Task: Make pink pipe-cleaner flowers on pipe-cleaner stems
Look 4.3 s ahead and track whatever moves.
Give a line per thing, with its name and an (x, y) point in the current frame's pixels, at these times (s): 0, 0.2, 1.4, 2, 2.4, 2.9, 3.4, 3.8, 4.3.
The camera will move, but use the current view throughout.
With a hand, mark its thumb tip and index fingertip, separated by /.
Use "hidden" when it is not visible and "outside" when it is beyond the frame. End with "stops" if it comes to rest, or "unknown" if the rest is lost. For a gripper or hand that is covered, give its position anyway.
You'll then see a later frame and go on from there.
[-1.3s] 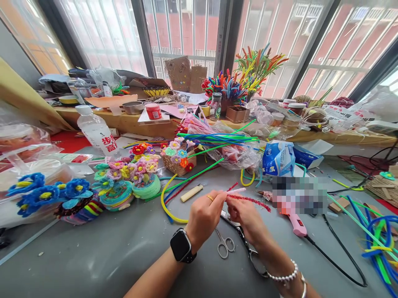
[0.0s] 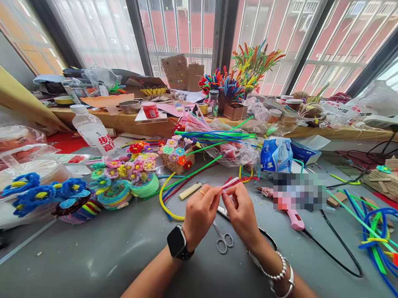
pink pipe-cleaner flower with red stem: (228, 186) (229, 192) (222, 187) (221, 186) (221, 190) (219, 190) (226, 195) (226, 203) (222, 192)
left hand: (219, 196)/(223, 192) (220, 201)/(227, 194) (218, 193)/(220, 193) (223, 191)/(221, 191) (226, 194)/(223, 197) (222, 190)/(219, 194) (228, 198)/(225, 201) (232, 215)/(226, 207) (227, 198)/(220, 197)
right hand: (224, 194)/(224, 199) (224, 195)/(226, 204) (223, 193)/(226, 201) (225, 190)/(226, 194) (226, 193)/(228, 196) (224, 190)/(222, 196) (229, 190)/(230, 194) (230, 197)/(233, 205) (232, 196)/(228, 190)

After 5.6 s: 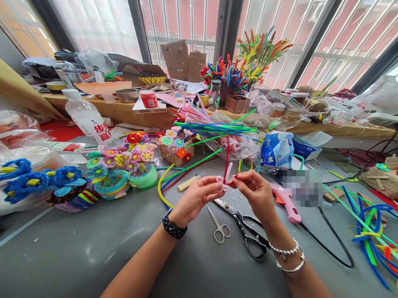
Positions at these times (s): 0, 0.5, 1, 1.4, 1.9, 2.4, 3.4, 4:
left hand: (222, 185)/(221, 181) (222, 183)/(219, 185) (224, 187)/(222, 192) (221, 183)/(219, 187) (223, 186)/(223, 189) (221, 184)/(223, 184) (220, 184)/(219, 184) (223, 185)/(220, 186)
right hand: (234, 181)/(237, 181) (226, 184)/(228, 189) (226, 186)/(227, 194) (226, 186)/(226, 194) (232, 179)/(230, 180) (231, 185)/(228, 183) (231, 184)/(226, 183) (235, 189)/(225, 187)

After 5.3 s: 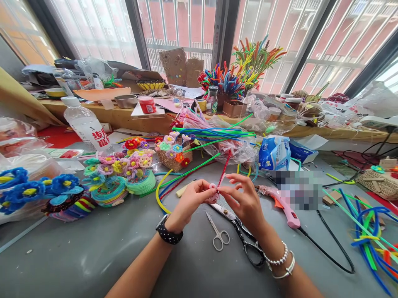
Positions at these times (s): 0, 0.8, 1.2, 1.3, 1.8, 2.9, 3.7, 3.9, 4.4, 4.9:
pink pipe-cleaner flower with red stem: (217, 189) (217, 189) (216, 189) (217, 186) (220, 186) (220, 192) (222, 192) (222, 189) (226, 196) (230, 192)
left hand: (219, 189)/(213, 192) (220, 190)/(213, 194) (218, 190)/(214, 193) (216, 190)/(215, 193) (221, 190)/(218, 193) (222, 197)/(218, 197) (222, 193)/(221, 197) (223, 191)/(222, 190) (231, 206)/(226, 199) (230, 200)/(226, 191)
right hand: (227, 192)/(220, 189) (225, 193)/(220, 192) (223, 194)/(220, 194) (222, 193)/(220, 194) (224, 191)/(223, 193) (225, 196)/(217, 196) (226, 189)/(219, 190) (226, 188)/(221, 187) (227, 189)/(227, 195) (232, 181)/(230, 187)

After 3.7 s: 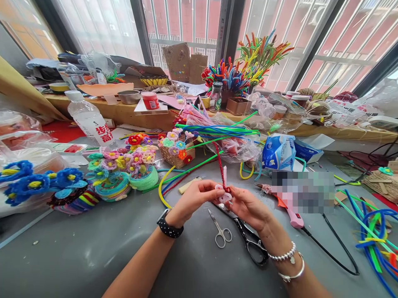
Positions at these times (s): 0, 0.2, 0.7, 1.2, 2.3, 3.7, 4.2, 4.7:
pink pipe-cleaner flower with red stem: (225, 190) (225, 187) (229, 195) (233, 190) (223, 183) (217, 181) (220, 187) (220, 186)
left hand: (225, 191)/(223, 195) (226, 189)/(225, 188) (234, 204)/(229, 197) (233, 198)/(229, 189) (220, 184)/(220, 182) (220, 183)/(219, 183) (224, 187)/(219, 190) (222, 187)/(220, 187)
right hand: (229, 187)/(222, 188) (228, 186)/(223, 185) (230, 187)/(230, 194) (235, 180)/(233, 185) (236, 182)/(236, 182) (236, 183)/(233, 182) (228, 192)/(223, 189) (227, 193)/(222, 189)

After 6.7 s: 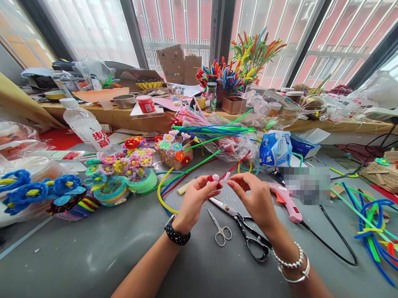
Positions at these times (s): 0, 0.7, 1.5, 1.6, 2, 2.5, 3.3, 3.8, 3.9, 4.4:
pink pipe-cleaner flower with red stem: (219, 180) (221, 180) (220, 182) (220, 181) (221, 183) (218, 186) (227, 183) (223, 185) (223, 185) (220, 183)
left hand: (217, 182)/(217, 180) (219, 184)/(218, 185) (218, 184)/(216, 185) (218, 184)/(217, 186) (219, 183)/(218, 191) (218, 183)/(217, 194) (225, 187)/(224, 189) (220, 184)/(222, 188) (220, 183)/(221, 188) (218, 183)/(217, 188)
right hand: (230, 183)/(230, 185) (223, 186)/(225, 185) (217, 192)/(219, 193) (218, 191)/(219, 193) (219, 193)/(222, 198) (218, 194)/(222, 198) (232, 183)/(230, 180) (229, 188)/(223, 187) (229, 189)/(222, 187) (234, 183)/(227, 177)

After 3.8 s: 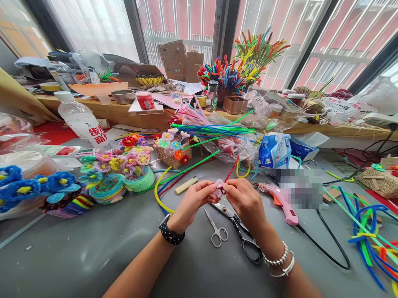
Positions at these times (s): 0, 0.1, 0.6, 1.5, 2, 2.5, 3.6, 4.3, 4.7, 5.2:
right hand: (227, 190)/(221, 189) (226, 190)/(220, 189) (232, 185)/(225, 179) (229, 189)/(222, 187) (230, 188)/(224, 188) (229, 183)/(227, 181) (226, 186)/(225, 187) (231, 190)/(221, 187) stops

